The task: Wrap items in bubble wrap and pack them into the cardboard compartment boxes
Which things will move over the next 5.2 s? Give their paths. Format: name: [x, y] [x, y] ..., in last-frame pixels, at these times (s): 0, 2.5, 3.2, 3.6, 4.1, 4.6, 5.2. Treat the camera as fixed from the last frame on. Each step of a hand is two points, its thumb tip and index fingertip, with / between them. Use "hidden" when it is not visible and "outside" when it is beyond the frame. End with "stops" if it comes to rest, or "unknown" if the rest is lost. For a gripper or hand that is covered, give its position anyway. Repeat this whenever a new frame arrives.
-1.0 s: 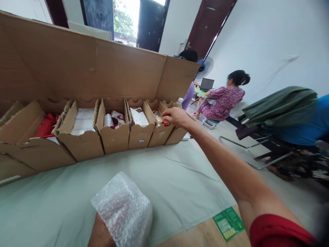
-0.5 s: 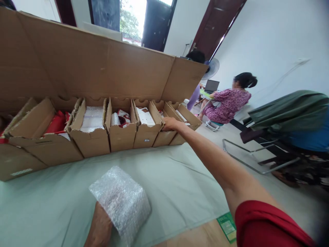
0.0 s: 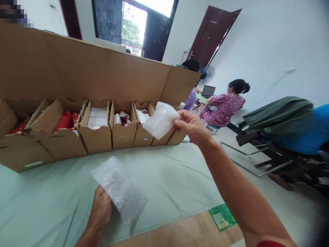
bundle of bubble wrap: hidden [125, 198] [118, 191] [122, 185] [118, 187] [120, 186] [107, 183]
small bubble wrap piece: [161, 120] [126, 192] hidden hidden hidden hidden hidden
small bubble wrap piece: [117, 119] [117, 119] [117, 119] [119, 118] [120, 182] hidden hidden
folded bubble wrap piece: [98, 117] [98, 117] [98, 117] [98, 117] [98, 117] [96, 116] [109, 117]
right hand: [171, 120]/[170, 119] [146, 123]/[147, 122] [129, 171]/[130, 173] [118, 115]/[117, 113] [122, 162]/[124, 160] [101, 119]/[101, 118] [119, 119]/[118, 121]

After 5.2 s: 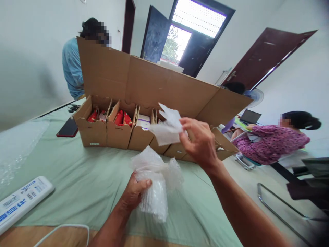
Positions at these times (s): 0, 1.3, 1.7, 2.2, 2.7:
bundle of bubble wrap: [154, 182] [156, 187] [156, 183] [137, 220] [120, 220]
narrow bubble wrap strip: hidden hidden [128, 111] [141, 170] [130, 154]
left hand: [152, 179]/[151, 169] [156, 175]/[153, 171] [154, 174]/[151, 169] [138, 209]/[139, 189] [123, 206]/[126, 192]

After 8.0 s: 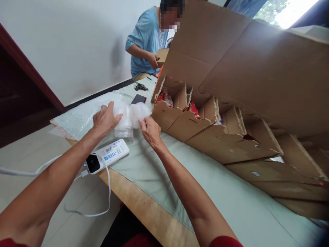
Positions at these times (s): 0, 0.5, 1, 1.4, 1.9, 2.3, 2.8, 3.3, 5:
bundle of bubble wrap: [129, 118] [127, 117] [124, 116] [121, 115] [118, 119] stops
cardboard box with Super Meal carton: [314, 189] [314, 189] [314, 189] [314, 189] [314, 189] [314, 189] outside outside [260, 181]
left hand: [123, 116]/[116, 107] [120, 116]/[121, 112] unknown
right hand: [139, 121]/[141, 125] [145, 120]/[143, 127] [156, 135]/[153, 134] [138, 126]/[136, 116] [177, 160]/[171, 155] outside/[315, 241] outside outside [261, 197]/[267, 188]

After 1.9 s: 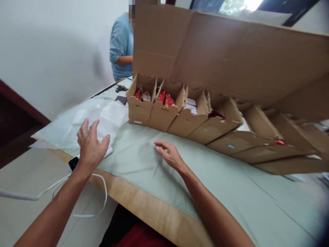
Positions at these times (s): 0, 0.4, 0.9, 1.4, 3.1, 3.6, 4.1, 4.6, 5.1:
cardboard box with Super Meal carton: [308, 150] [308, 150] [314, 160] outside [212, 146] [210, 143] [211, 144] [216, 145] [216, 145]
large bubble wrap sheet: hidden hidden hidden hidden hidden hidden hidden [107, 123] [116, 138]
left hand: [108, 136]/[100, 122] [186, 197]/[188, 186] [184, 197]/[187, 189] [186, 198]/[188, 190] [186, 153]/[183, 137] unknown
right hand: [157, 148]/[152, 144] [293, 200]/[277, 191] outside/[321, 171] [320, 207]/[322, 215] [231, 164]/[236, 156] [221, 167]/[221, 160] [219, 167]/[217, 163] [157, 162]/[153, 160] [142, 144]/[138, 146]

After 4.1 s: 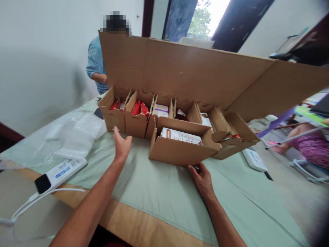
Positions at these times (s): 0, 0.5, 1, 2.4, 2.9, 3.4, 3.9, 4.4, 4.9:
large bubble wrap sheet: hidden [79, 132] [83, 145] [158, 190] [160, 192] [159, 197] [161, 206] [175, 190] [165, 195]
left hand: [132, 136]/[121, 123] [131, 190]/[138, 177] [129, 184]/[134, 175] [154, 170]/[143, 150] [144, 179]/[148, 167] [147, 185]/[154, 178] [142, 185]/[143, 187] [134, 188]/[137, 194] [143, 190]/[145, 176]
right hand: [190, 164]/[191, 161] [129, 165]/[126, 164] [108, 149]/[105, 151] [195, 167]/[196, 158] [184, 188]/[183, 180] [180, 195]/[178, 195] [188, 197]/[185, 197] [229, 229]/[218, 228] [198, 217]/[192, 202]

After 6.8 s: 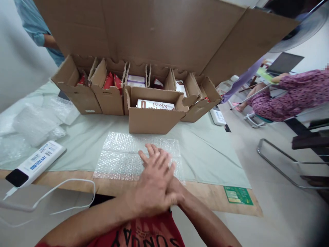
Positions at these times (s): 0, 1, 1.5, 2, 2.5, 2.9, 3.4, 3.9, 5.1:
large bubble wrap sheet: [137, 158] [137, 158] [137, 160] [145, 156] [145, 153] [144, 155] [129, 159] [123, 152] [120, 150]
left hand: [174, 184]/[171, 158] [127, 161]/[127, 150] [125, 168]/[125, 154] [112, 162]/[112, 159] [114, 148]/[108, 139] [110, 151]/[106, 150] [105, 123]/[106, 121] [111, 172]/[119, 158] [115, 167]/[118, 162]
right hand: [139, 167]/[134, 153] [182, 168]/[174, 159] [182, 179]/[175, 177] [189, 158]/[186, 162] [180, 158]/[184, 151] [177, 155]/[178, 155] [143, 182]/[146, 161] [139, 169]/[135, 172] [130, 161]/[127, 156]

